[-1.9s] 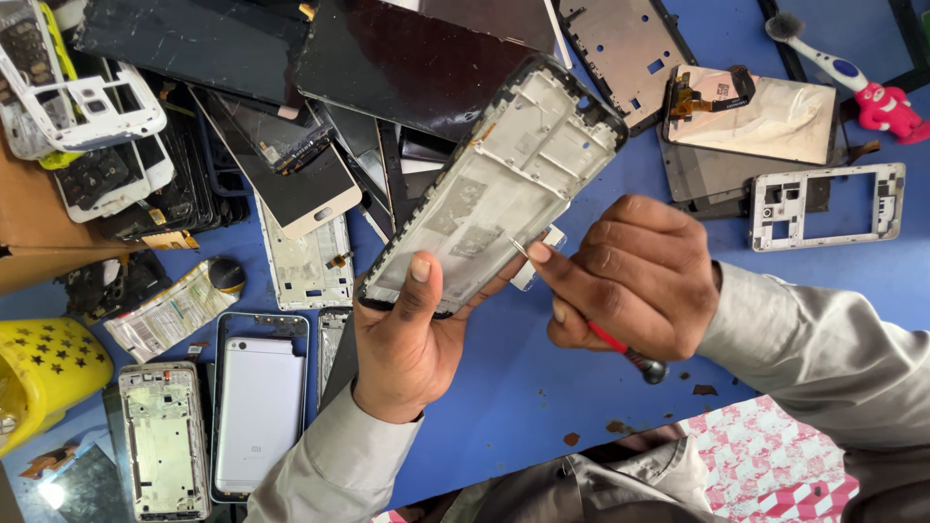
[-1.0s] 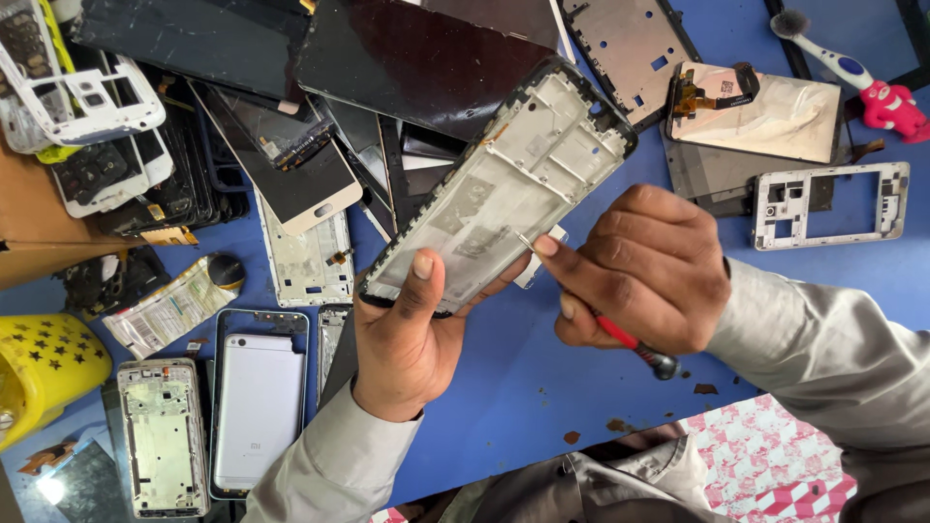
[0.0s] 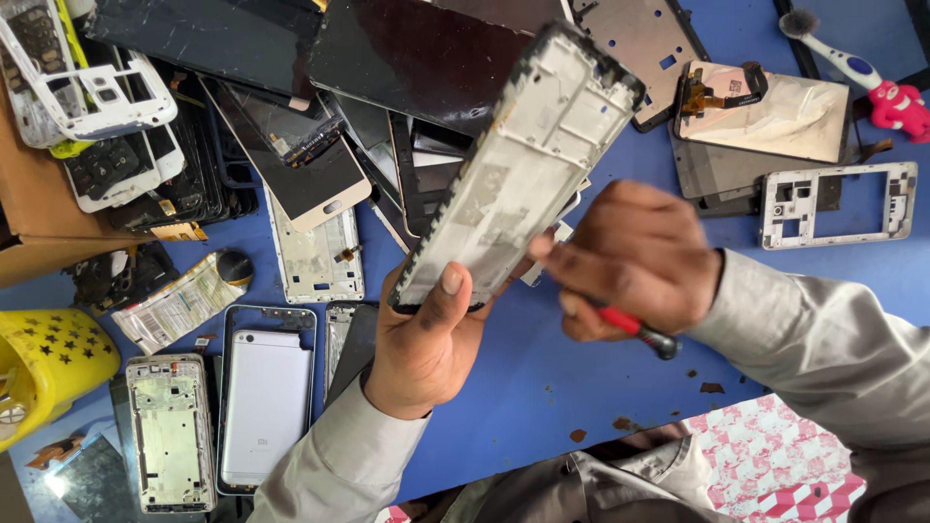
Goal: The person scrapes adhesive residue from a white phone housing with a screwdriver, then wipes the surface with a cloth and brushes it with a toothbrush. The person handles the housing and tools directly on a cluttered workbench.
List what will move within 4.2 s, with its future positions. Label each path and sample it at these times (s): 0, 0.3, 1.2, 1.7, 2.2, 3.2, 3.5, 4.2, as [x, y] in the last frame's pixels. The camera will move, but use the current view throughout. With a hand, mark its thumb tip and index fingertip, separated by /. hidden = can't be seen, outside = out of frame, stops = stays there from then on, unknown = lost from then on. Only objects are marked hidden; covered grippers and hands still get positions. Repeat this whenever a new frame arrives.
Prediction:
white phone housing with black rim: [516, 171] [543, 192] [525, 173] [520, 174] [515, 174] [543, 192] [540, 189] [510, 188]
red and black screwdriver: [606, 309] [605, 324] [624, 287] [622, 291] [610, 305] [605, 313] [612, 313] [760, 186]
left hand: [457, 273]/[498, 214] [449, 290]/[500, 229] [445, 282]/[487, 218] [428, 270]/[489, 217] [422, 267]/[484, 231] [441, 266]/[509, 246] [448, 264]/[516, 248] [381, 260]/[464, 229]
right hand: [563, 272]/[541, 243] [577, 289]/[552, 262] [574, 264]/[545, 231] [570, 260]/[538, 233] [574, 274]/[544, 245] [552, 275]/[529, 252] [548, 282]/[528, 257] [653, 99]/[655, 66]

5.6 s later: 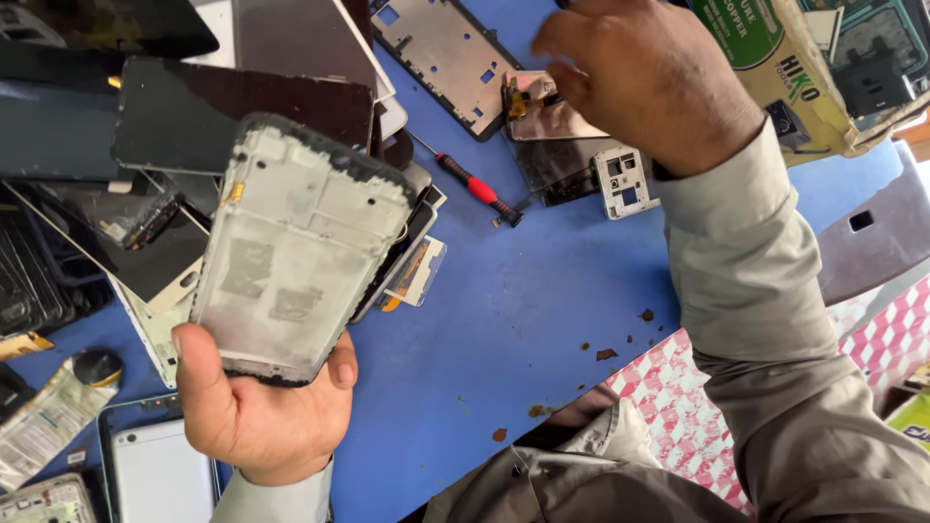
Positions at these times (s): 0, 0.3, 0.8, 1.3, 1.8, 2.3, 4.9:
white phone housing with black rim: [298, 251] [311, 258] [316, 254] [335, 259] [347, 259] [356, 263] [375, 261]
shiny reflective film sheet: [559, 113] [568, 113] [571, 112] [572, 115] [564, 116] [569, 120] [590, 116]
left hand: [165, 345]/[249, 267] [178, 352]/[267, 260] [187, 351]/[270, 256] [194, 354]/[285, 279] [207, 355]/[298, 292] [221, 356]/[320, 294] [231, 356]/[342, 293]
right hand: [557, 78]/[541, 58] [557, 134]/[545, 68] [557, 136]/[552, 79] [544, 136]/[561, 63] [546, 141]/[567, 86] [538, 148]/[573, 95] [566, 118]/[587, 87]

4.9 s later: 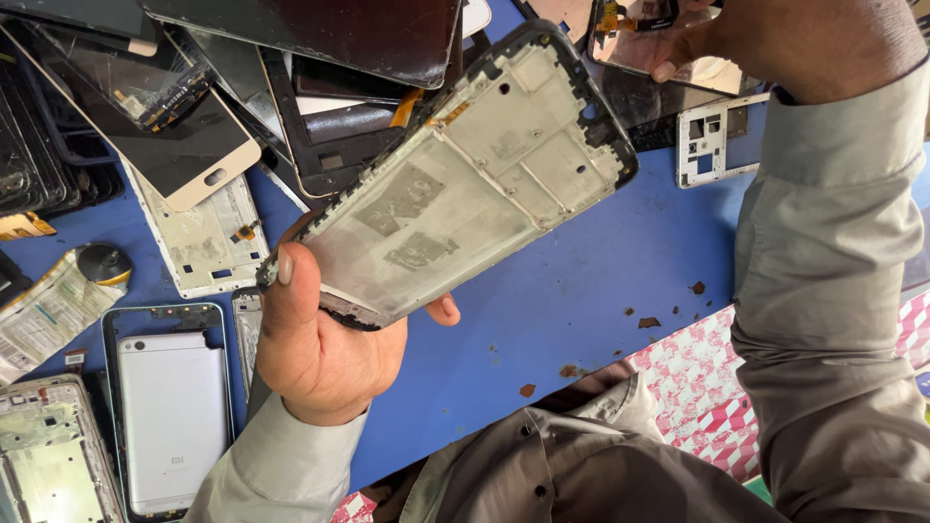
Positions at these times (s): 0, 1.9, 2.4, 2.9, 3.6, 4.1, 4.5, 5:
white phone housing with black rim: [455, 177] [459, 178] [453, 178] [441, 175] [412, 189] [410, 187] [415, 188] [418, 186]
shiny reflective film sheet: [680, 52] hidden [675, 27] [635, 71] [521, 198] [528, 184] [542, 179] [521, 166]
left hand: [274, 266]/[401, 211] [282, 264]/[399, 203] [290, 258]/[378, 204] [307, 243]/[384, 198] [340, 239]/[413, 181] [349, 234]/[413, 177] [355, 237]/[419, 184] [365, 243]/[413, 175]

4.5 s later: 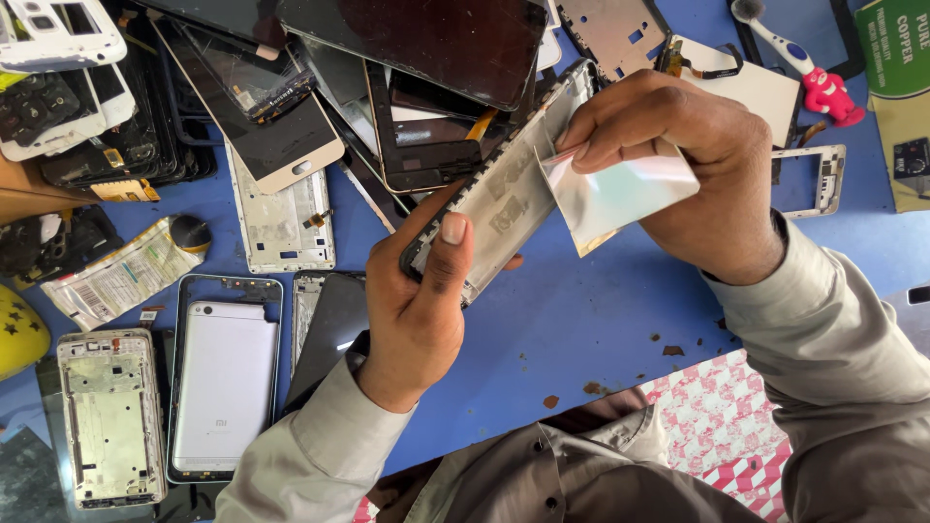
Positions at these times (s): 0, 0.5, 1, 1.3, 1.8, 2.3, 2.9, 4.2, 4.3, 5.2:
white phone housing with black rim: [503, 183] [505, 182] [507, 190] [506, 192] [509, 194] [511, 197] [509, 194] [512, 194] [513, 194] [520, 192]
shiny reflective film sheet: [613, 189] [592, 178] [589, 192] [589, 199] [597, 196] [594, 206] [594, 197] [599, 215] [607, 206] [611, 213]
left hand: [453, 215]/[500, 184] [460, 221]/[495, 175] [457, 220]/[496, 183] [455, 218]/[502, 193] [458, 220]/[504, 206] [460, 217]/[509, 206] stops
right hand: [578, 177]/[591, 150] [581, 167]/[586, 142] [571, 155]/[589, 143] [569, 158]/[584, 153] [572, 154]/[584, 151] [565, 170]/[583, 160] [563, 163]/[581, 159] [568, 175]/[589, 164] [574, 170]/[591, 159] [573, 185]/[585, 165]

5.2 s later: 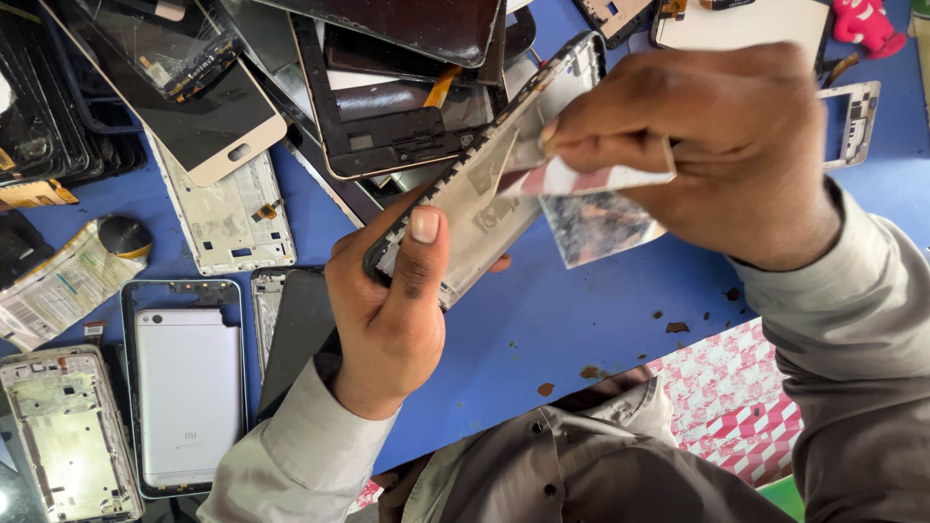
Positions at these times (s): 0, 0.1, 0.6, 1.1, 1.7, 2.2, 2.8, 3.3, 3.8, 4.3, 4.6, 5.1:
white phone housing with black rim: [488, 170] [486, 170] [483, 170] [474, 168] [481, 169] [485, 180] [487, 176] [484, 177] [486, 169] [473, 168] [466, 163] [452, 159]
shiny reflective film sheet: [593, 189] [591, 189] [616, 181] [651, 84] [623, 201] [599, 161] [647, 121] [773, 9] outside [693, 20] [603, 117] [591, 116]
left hand: [427, 209]/[482, 189] [427, 209]/[482, 189] [418, 208]/[479, 190] [401, 206]/[463, 182] [426, 225]/[462, 170] [438, 226]/[469, 176] [439, 226]/[472, 181] [417, 223]/[459, 175] [422, 220]/[458, 181] [398, 207]/[435, 161] [393, 206]/[437, 157] [378, 205]/[425, 153]
right hand: [550, 158]/[560, 134] [553, 165]/[563, 141] [594, 111]/[607, 118] [658, 33]/[668, 53] [593, 149]/[598, 139] [570, 121]/[580, 89] [632, 57]/[645, 51] outside outside [691, 20]/outside [584, 105]/[634, 57] [612, 89]/[623, 57]

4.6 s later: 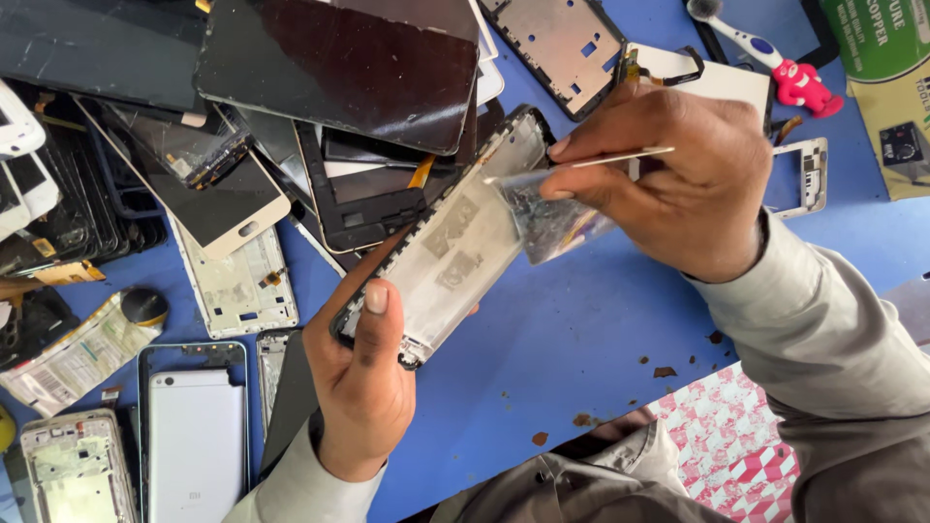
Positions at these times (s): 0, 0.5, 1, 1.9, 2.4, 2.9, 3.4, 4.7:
white phone housing with black rim: [446, 240] [433, 237] [424, 245] [468, 230] [491, 245] [479, 249] [439, 218] [430, 236]
shiny reflective film sheet: [564, 196] [550, 199] [553, 207] [495, 209] [534, 247] [537, 219] [532, 204] [534, 204]
left hand: [380, 285]/[422, 232] [365, 286]/[411, 230] [355, 286]/[405, 233] [452, 291]/[430, 240] [479, 301]/[467, 269] [446, 300]/[433, 261] [399, 294]/[401, 269] [381, 293]/[398, 282]
right hand: [545, 187]/[586, 146] [566, 178]/[574, 149] [537, 217]/[535, 222] [621, 175]/[612, 111] [571, 205]/[609, 138] [621, 165]/[675, 137] [606, 172]/[641, 158] [608, 184]/[648, 164]

